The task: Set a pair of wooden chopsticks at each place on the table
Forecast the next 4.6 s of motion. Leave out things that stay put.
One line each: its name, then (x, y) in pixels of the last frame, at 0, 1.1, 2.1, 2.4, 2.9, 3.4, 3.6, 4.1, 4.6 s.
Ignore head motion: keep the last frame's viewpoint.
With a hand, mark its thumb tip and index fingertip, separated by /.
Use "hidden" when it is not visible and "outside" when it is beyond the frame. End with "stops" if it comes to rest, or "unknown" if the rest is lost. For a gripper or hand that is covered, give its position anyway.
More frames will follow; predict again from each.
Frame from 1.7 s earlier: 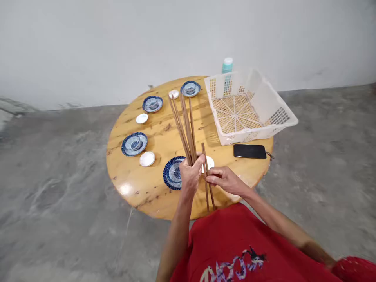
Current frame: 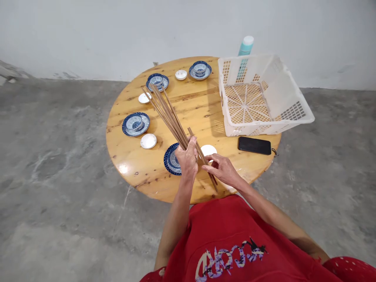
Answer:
bunch of wooden chopsticks: (172, 123) (183, 126) (181, 151) (180, 157) stops
right hand: (203, 167)/(204, 164) (210, 165)/(217, 171) (206, 156)/(208, 161) stops

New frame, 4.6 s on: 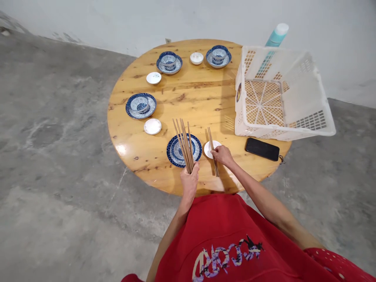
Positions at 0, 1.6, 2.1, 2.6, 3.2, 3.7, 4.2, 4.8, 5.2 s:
bunch of wooden chopsticks: (186, 149) (176, 176) (177, 173) (178, 173) (181, 172) (185, 169) (201, 168) (184, 183) (107, 227)
pair of wooden chopsticks: hidden hidden hidden hidden hidden hidden hidden (192, 180) (121, 220)
left hand: (198, 163)/(198, 165) (191, 188)/(192, 190) (193, 185)/(194, 187) (193, 186)/(193, 187) (195, 186)/(196, 188) (200, 184)/(199, 186) (212, 184)/(212, 187) (194, 206)/(198, 209) (115, 252)/(132, 242)
right hand: (212, 152)/(213, 156) (220, 152)/(220, 157) (220, 154)/(220, 159) (220, 156)/(219, 161) (220, 156)/(219, 161) (225, 156)/(225, 163) (218, 178)/(215, 182) (191, 192)/(193, 197) (112, 231)/(124, 230)

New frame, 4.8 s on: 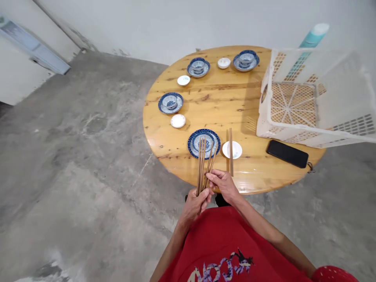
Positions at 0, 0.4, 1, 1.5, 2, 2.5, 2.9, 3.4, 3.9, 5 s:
bunch of wooden chopsticks: (201, 168) (136, 193) (111, 185) (109, 145) (130, 126) (130, 110) (136, 108) (139, 103) (143, 93) (145, 92)
pair of wooden chopsticks: (210, 166) (145, 190) (116, 181) (116, 140) (132, 123) (132, 109) (154, 120) (171, 119) stops
left hand: (209, 189)/(212, 195) (140, 213)/(152, 210) (112, 202)/(128, 200) (109, 156)/(119, 161) (123, 136)/(123, 144) (122, 117)/(122, 125) (127, 114)/(132, 121) (131, 109)/(136, 116) (135, 99)/(138, 106) (137, 98)/(140, 104)
right hand: (208, 175)/(209, 181) (141, 194)/(148, 197) (110, 182)/(121, 185) (109, 140)/(116, 145) (126, 126)/(128, 130) (127, 110)/(128, 115) (155, 120)/(152, 123) (171, 121)/(172, 122) (173, 122)/(176, 124) (174, 122)/(174, 126)

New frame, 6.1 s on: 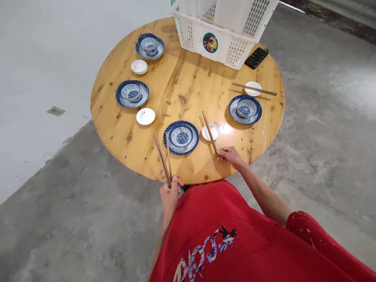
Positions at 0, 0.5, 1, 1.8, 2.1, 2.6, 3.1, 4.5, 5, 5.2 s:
bunch of wooden chopsticks: (164, 164) (164, 164) (162, 167) (182, 155) (181, 157) (179, 157) (181, 159) (127, 198) (104, 201) (97, 189)
pair of wooden chopsticks: hidden hidden hidden hidden hidden (187, 151) (190, 152) hidden (86, 205) (80, 182)
left hand: (176, 177)/(179, 177) (175, 178)/(179, 178) (175, 180)/(178, 181) (192, 173)/(199, 177) (189, 173)/(194, 174) (187, 175)/(192, 175) (190, 177)/(195, 177) (129, 225)/(137, 217) (108, 221)/(121, 222) (97, 206)/(109, 211)
right hand: (216, 151)/(218, 155) (217, 148)/(220, 154) (216, 136)/(216, 142) (180, 156)/(184, 161) (181, 155)/(186, 162) (185, 153)/(188, 159) (187, 157)/(190, 162) (114, 210)/(123, 211) (95, 204)/(105, 207) (90, 179)/(99, 182)

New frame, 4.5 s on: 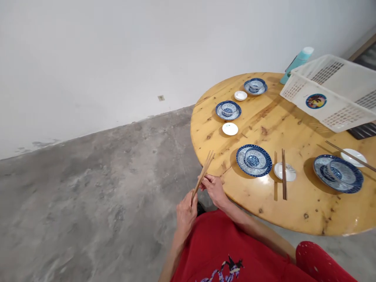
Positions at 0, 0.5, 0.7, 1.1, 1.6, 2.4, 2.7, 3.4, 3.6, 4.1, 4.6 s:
bunch of wooden chopsticks: (201, 175) (185, 167) (184, 156) (182, 131) (190, 115) (188, 91) (191, 93) (197, 94) (198, 94) (198, 94) (203, 93)
pair of wooden chopsticks: hidden (192, 163) (193, 149) (199, 127) (207, 122) (225, 124) (227, 125) (225, 125) stops
left hand: (196, 197)/(199, 195) (183, 182)/(186, 190) (180, 167)/(182, 176) (179, 137)/(181, 142) (184, 119)/(186, 125) (182, 93)/(183, 100) (185, 95)/(186, 102) (190, 96)/(191, 102) (191, 96)/(192, 102) (192, 96)/(192, 102) (196, 94)/(196, 102)
right hand: (199, 178)/(199, 183) (188, 165)/(189, 172) (191, 147)/(191, 152) (201, 124)/(199, 130) (209, 121)/(206, 125) (227, 125)/(225, 124) (228, 126)/(226, 126) (226, 126)/(224, 127) (225, 126)/(223, 127) (225, 126)/(223, 128) (212, 99)/(210, 103)

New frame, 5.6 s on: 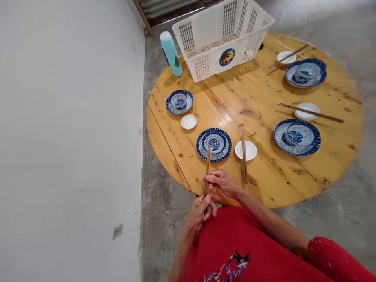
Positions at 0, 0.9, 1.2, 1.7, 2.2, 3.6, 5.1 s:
bunch of wooden chopsticks: (207, 174) (153, 178) (149, 173) (156, 147) (169, 128) (186, 122) (186, 125)
left hand: (211, 195)/(220, 199) (142, 197)/(150, 202) (138, 191)/(146, 196) (143, 160)/(149, 167) (154, 141)/(156, 148) (149, 126)/(152, 129) (149, 122)/(152, 126)
right hand: (206, 178)/(204, 182) (146, 178)/(150, 180) (143, 172)/(147, 175) (152, 143)/(154, 147) (160, 130)/(161, 136) (180, 124)/(186, 127) (185, 124)/(188, 128)

